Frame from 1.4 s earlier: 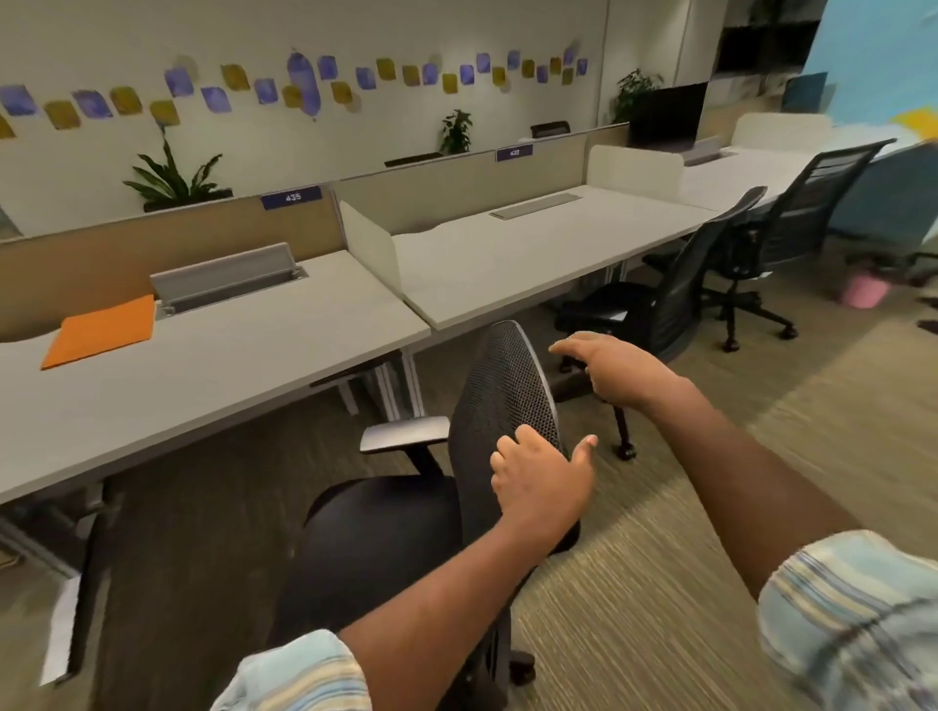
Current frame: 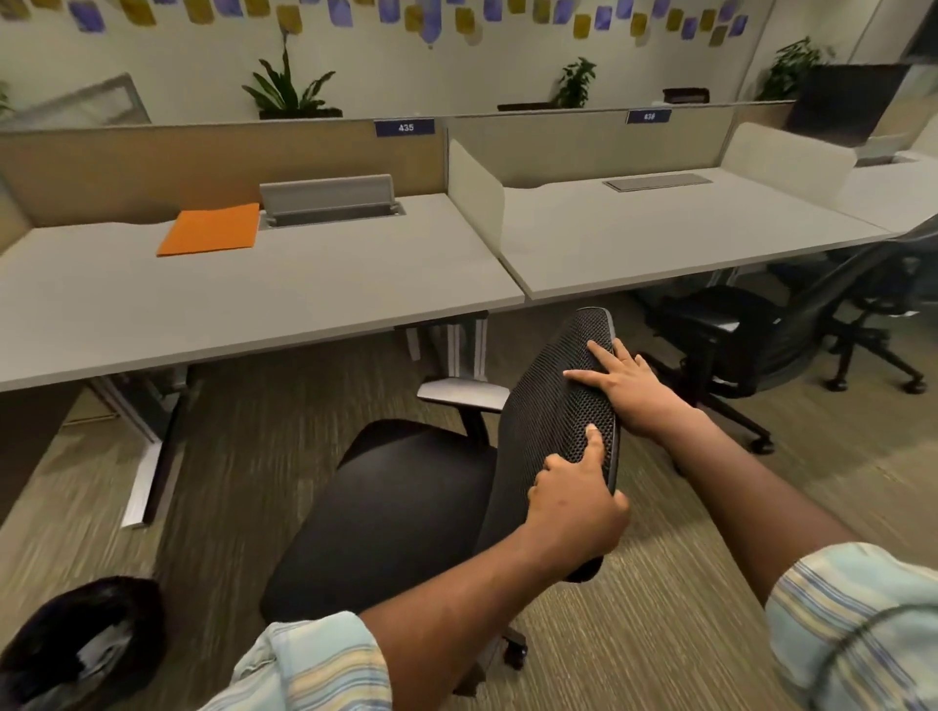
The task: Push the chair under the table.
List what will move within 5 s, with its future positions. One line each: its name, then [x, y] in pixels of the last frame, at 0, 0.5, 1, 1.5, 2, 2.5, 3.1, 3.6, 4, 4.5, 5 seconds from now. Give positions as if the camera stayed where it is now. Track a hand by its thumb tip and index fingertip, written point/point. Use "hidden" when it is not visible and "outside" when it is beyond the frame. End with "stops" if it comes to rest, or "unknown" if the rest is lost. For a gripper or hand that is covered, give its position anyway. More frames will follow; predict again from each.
black mesh-back office chair: [491, 491] [395, 508] [243, 589] [116, 569] [99, 509] [131, 431] [162, 380] [144, 369] [143, 372] [136, 361] [136, 357]
left hand: [622, 491]/[593, 422] [508, 504]/[499, 432] [287, 554]/[325, 471] [95, 532]/[137, 482] [18, 469]/[73, 418] [38, 404]/[75, 379] [43, 324]/[74, 340] [33, 308]/[70, 326] [42, 307]/[50, 344] [36, 293]/[48, 327] [41, 290]/[54, 324]
right hand: [600, 397]/[566, 365] [516, 420]/[495, 379] [383, 478]/[384, 440] [247, 485]/[254, 422] [210, 429]/[210, 397] [201, 382]/[205, 360] [208, 348]/[203, 334] [214, 329]/[204, 321] [216, 317]/[206, 313] [170, 323]/[203, 302] [150, 323]/[197, 286]

